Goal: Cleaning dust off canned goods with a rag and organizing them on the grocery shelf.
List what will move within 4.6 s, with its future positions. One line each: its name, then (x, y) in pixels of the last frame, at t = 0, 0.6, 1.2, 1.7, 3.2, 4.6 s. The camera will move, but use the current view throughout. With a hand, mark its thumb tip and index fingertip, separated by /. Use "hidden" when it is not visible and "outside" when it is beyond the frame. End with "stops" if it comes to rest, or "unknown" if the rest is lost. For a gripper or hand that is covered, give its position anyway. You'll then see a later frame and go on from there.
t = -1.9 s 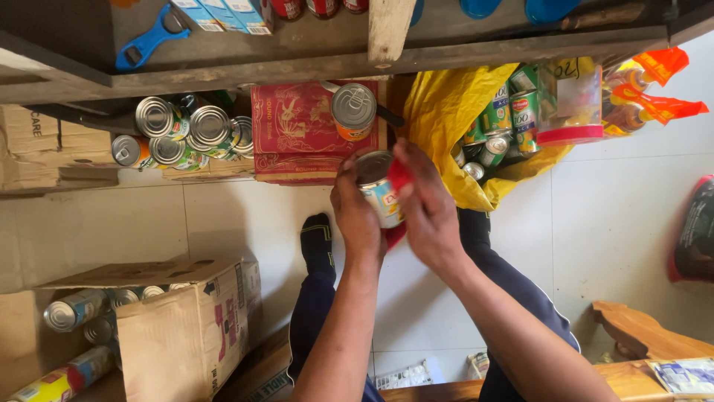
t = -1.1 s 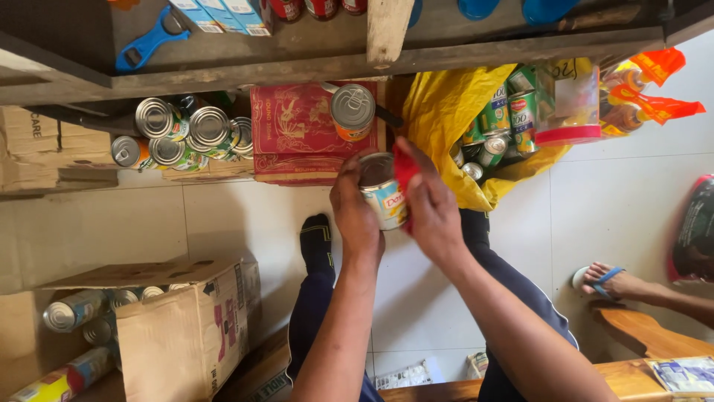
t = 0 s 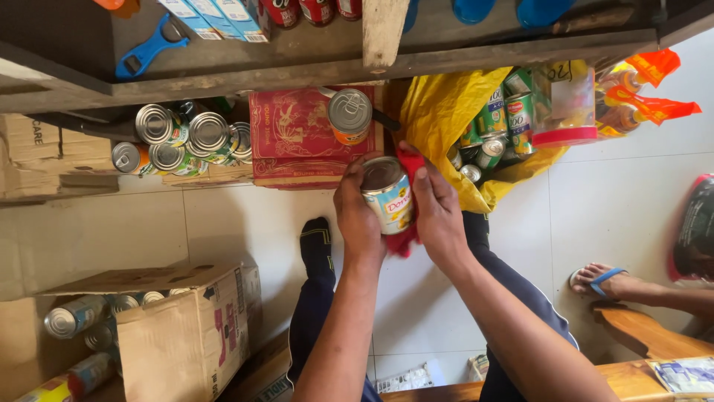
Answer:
blue and white Doreen milk can: (387, 195) (388, 196) (385, 194) (382, 196) (370, 184) (399, 179)
red cleaning rag: (408, 199) (410, 192) (406, 190) (403, 191) (410, 197) (439, 177)
left hand: (358, 171)/(377, 151) (361, 171)/(383, 151) (356, 168)/(381, 152) (353, 170)/(375, 152) (304, 167)/(348, 148) (426, 204)/(396, 142)
right hand: (416, 171)/(400, 146) (421, 180)/(401, 152) (416, 180)/(404, 145) (413, 178)/(400, 145) (435, 171)/(422, 158) (440, 163)/(457, 130)

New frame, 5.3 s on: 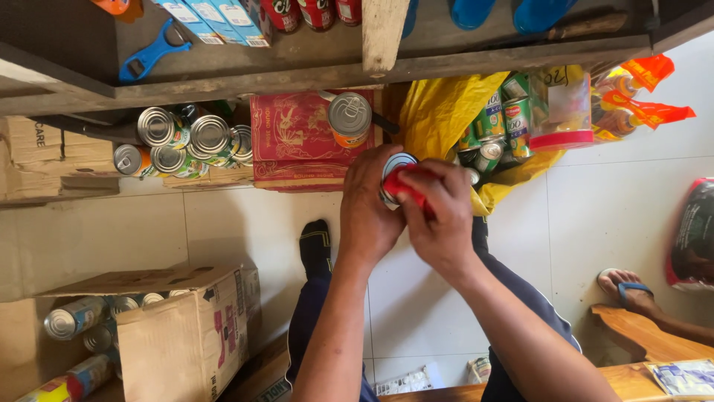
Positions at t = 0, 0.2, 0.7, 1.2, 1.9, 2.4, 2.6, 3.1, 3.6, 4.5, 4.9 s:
blue and white Doreen milk can: (397, 180) (395, 181) (385, 259) (399, 293) outside outside outside outside hidden hidden hidden
red cleaning rag: (408, 186) (413, 186) (417, 286) (483, 321) (481, 299) (473, 273) (487, 273) (506, 265) (547, 277) (483, 245) (417, 224)
left hand: (412, 197)/(401, 147) (411, 198)/(398, 148) (404, 272)/(377, 232) (415, 299)/(369, 259) outside outside outside outside outside (430, 210)/(423, 197) (477, 248)/(456, 217)
right hand: (396, 190)/(399, 169) (404, 187)/(407, 167) (417, 248)/(411, 232) (415, 306)/(412, 292) (409, 288)/(406, 276) (405, 267)/(394, 258) (410, 264)/(398, 252) (431, 255)/(423, 242) (466, 254)/(447, 229) (402, 234)/(415, 230) (426, 216)/(434, 217)

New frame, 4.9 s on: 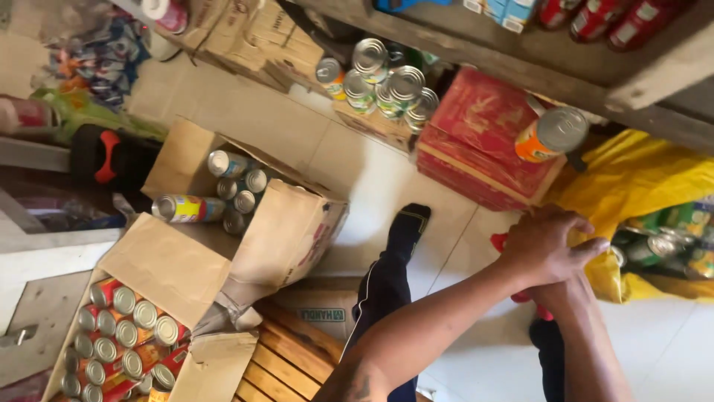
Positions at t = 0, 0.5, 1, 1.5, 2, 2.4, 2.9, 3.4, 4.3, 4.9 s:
red cleaning rag: (518, 279) (535, 309) (544, 301) (526, 298) (509, 295) (504, 274) (536, 253) (532, 241) (639, 191) (633, 207)
blue and white Doreen milk can: hidden hidden hidden (241, 280) (241, 280) (305, 267) (358, 257) (599, 109) (711, 144) outside
brown cardboard box with purple print: (245, 210) (245, 210) (265, 247) (279, 254) (279, 281) stops
left hand: (602, 248)/(583, 233) (575, 240)/(564, 233) (316, 227)/(286, 222) (388, 283)/(391, 290) (313, 275)/(306, 274) (325, 276)/(325, 273) (331, 282)/(300, 290) (378, 236)/(370, 209) (595, 175)/(599, 176) (598, 164)/(592, 165)
right hand: (530, 274)/(537, 278) (526, 272)/(530, 298) (521, 272)/(513, 242) (502, 271)/(492, 249) (486, 276)/(482, 254) (497, 267)/(494, 245) (499, 252)/(494, 235) (522, 218)/(519, 205) (636, 193)/(652, 165) (640, 193)/(649, 167)

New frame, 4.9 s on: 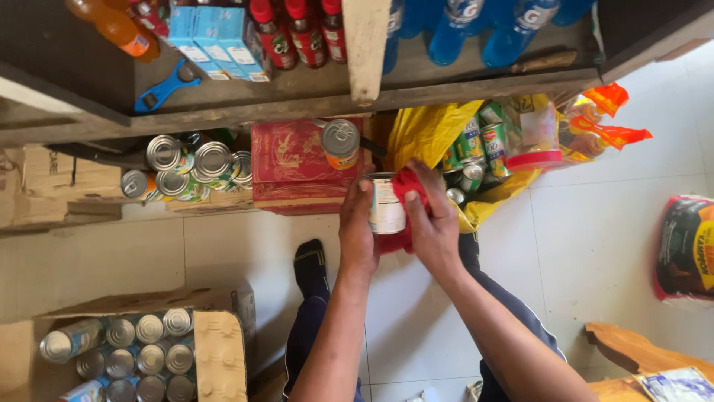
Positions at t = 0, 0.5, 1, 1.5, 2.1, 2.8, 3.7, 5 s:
red cleaning rag: (406, 210) (401, 219) (395, 219) (396, 216) (387, 196) (402, 205) (435, 202) (384, 233)
blue and white Doreen milk can: (385, 204) (376, 202) (370, 199) (378, 199) (373, 191) (387, 197) (430, 192) (423, 180)
left hand: (364, 177)/(371, 167) (366, 184)/(375, 176) (354, 176)/(372, 171) (362, 182)/(370, 171) (350, 178)/(362, 172) (355, 179)/(384, 177) (434, 217)/(407, 181) (444, 194)/(435, 248)
right hand: (408, 194)/(408, 165) (410, 192)/(416, 159) (401, 194)/(400, 164) (403, 199)/(402, 162) (378, 221)/(374, 181) (409, 184)/(408, 147) (428, 188)/(424, 180) (448, 181)/(428, 171)

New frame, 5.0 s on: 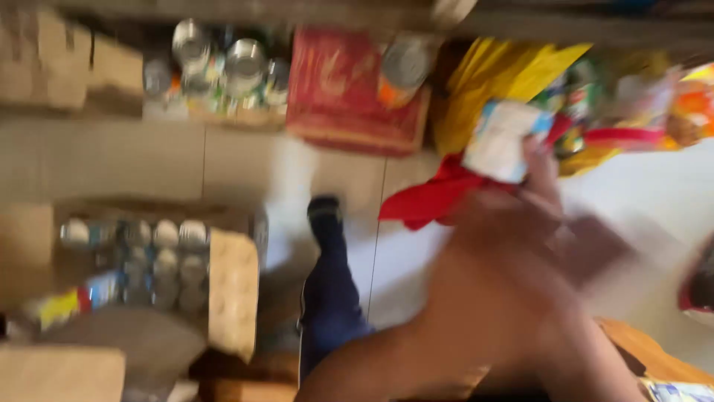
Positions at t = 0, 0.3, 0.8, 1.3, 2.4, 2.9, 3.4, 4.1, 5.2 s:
red cleaning rag: (437, 195) (476, 195) (472, 170) (461, 182) (469, 160) (473, 155) (471, 155) (462, 181) (437, 177)
blue and white Doreen milk can: (507, 141) (475, 158) (447, 158) (446, 168) (445, 161) (446, 158) (447, 161) (439, 162) (417, 152)
left hand: (537, 162)/(505, 224) (439, 130)/(446, 120) (421, 118)/(431, 120) (434, 122)/(437, 123) (433, 119)/(444, 113) (447, 128)/(448, 117) (436, 132)/(448, 118) (400, 132)/(434, 137) (369, 122)/(405, 126)
right hand: (533, 145)/(504, 129) (469, 165)/(492, 142) (487, 148)/(490, 117) (486, 143)/(477, 115) (471, 159)/(477, 112) (470, 158)/(476, 114) (471, 159)/(476, 115) (485, 133)/(471, 106) (467, 144)/(453, 117)

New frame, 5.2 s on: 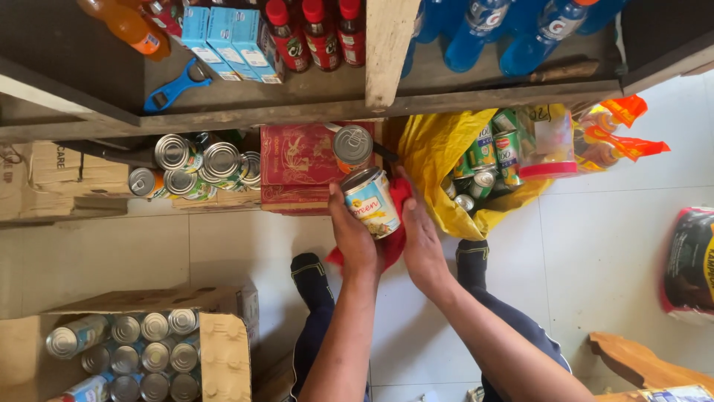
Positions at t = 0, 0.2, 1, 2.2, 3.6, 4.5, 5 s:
red cleaning rag: (390, 223) (389, 209) (420, 214) (405, 193) (416, 221) (427, 208) (423, 218)
left hand: (326, 182)/(359, 181) (325, 188)/(353, 185) (338, 184)/(373, 175) (316, 185)/(350, 174) (328, 189)/(366, 178) (332, 180)/(365, 170) (336, 174)/(373, 175)
right hand: (409, 194)/(398, 170) (394, 230)/(394, 181) (456, 175)/(450, 170) (393, 229)/(421, 162) (424, 191)/(423, 203) (440, 198)/(445, 188) (421, 214)/(421, 199)

